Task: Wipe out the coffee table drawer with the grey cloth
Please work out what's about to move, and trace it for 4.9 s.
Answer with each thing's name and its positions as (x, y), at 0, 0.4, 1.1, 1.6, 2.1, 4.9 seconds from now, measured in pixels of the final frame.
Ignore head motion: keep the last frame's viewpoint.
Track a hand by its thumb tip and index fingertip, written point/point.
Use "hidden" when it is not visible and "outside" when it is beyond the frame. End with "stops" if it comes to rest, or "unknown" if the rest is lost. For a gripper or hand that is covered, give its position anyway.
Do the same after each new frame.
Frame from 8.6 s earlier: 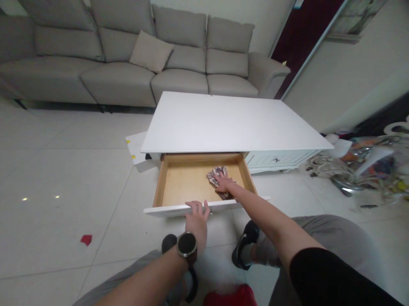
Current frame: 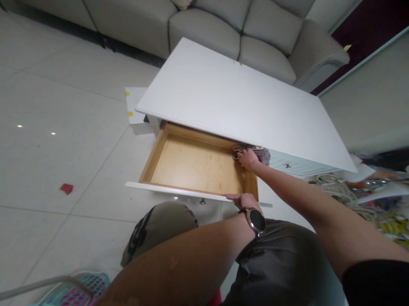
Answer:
grey patterned cloth: (254, 156) (251, 167) (250, 157) (253, 174) (256, 180) (170, 169)
left hand: (241, 204)/(241, 201) (241, 203)/(240, 202) (241, 205)/(238, 200) (227, 202)/(229, 199) (159, 203)/(169, 192) (160, 195)/(159, 180)
right hand: (241, 162)/(238, 161) (240, 179)/(237, 174) (241, 167)/(239, 162) (245, 187)/(239, 182) (241, 191)/(238, 184) (167, 165)/(161, 151)

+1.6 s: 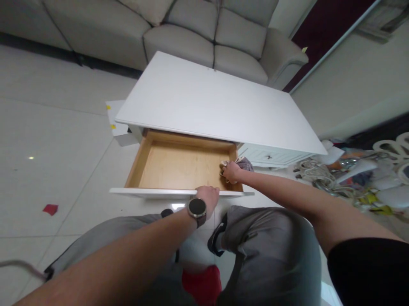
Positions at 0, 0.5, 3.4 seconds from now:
grey patterned cloth: (237, 168) (238, 172) (157, 174)
left hand: (212, 195)/(215, 193) (145, 205)/(155, 194) (147, 198)/(145, 185)
right hand: (231, 181)/(226, 177) (226, 185)/(223, 179) (153, 170)/(146, 157)

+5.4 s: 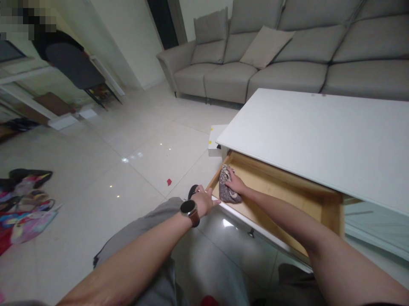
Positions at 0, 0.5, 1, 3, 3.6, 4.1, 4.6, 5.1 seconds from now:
grey patterned cloth: (228, 186) (231, 185) (227, 185) (233, 184) (231, 173) (215, 185) (217, 173) (233, 162)
right hand: (225, 183)/(226, 167) (230, 187)/(221, 174) (225, 182)/(224, 165) (234, 178)/(229, 172) (231, 174)/(227, 163) (216, 196)/(208, 191) (219, 184)/(210, 176) (232, 169)/(226, 158)

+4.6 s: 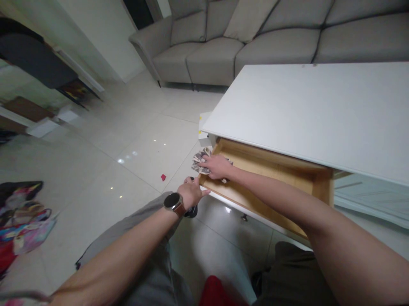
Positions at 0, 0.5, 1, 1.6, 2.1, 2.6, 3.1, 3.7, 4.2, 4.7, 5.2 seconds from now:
grey patterned cloth: (205, 162) (222, 149) (201, 175) (219, 147) (217, 153) (201, 171) (218, 148) (203, 173) (237, 158) (222, 176) (235, 158)
right hand: (208, 174)/(198, 166) (221, 156)/(214, 146) (205, 188)/(197, 182) (220, 151)/(213, 143) (216, 160)/(209, 151) (206, 183)/(197, 178) (219, 155)/(211, 147) (207, 183)/(197, 180) (234, 165)/(231, 159) (215, 181)/(211, 174) (231, 166)/(228, 157)

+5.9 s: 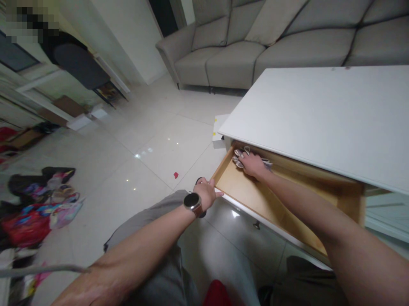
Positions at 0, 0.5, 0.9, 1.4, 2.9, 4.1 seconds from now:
grey patterned cloth: (247, 160) (249, 155) (247, 160) (249, 155) (236, 183) (244, 167)
right hand: (243, 166)/(239, 160) (238, 158)/(235, 152) (241, 167)/(238, 162) (242, 157)/(236, 153) (232, 180)/(226, 167) (240, 171)/(236, 164)

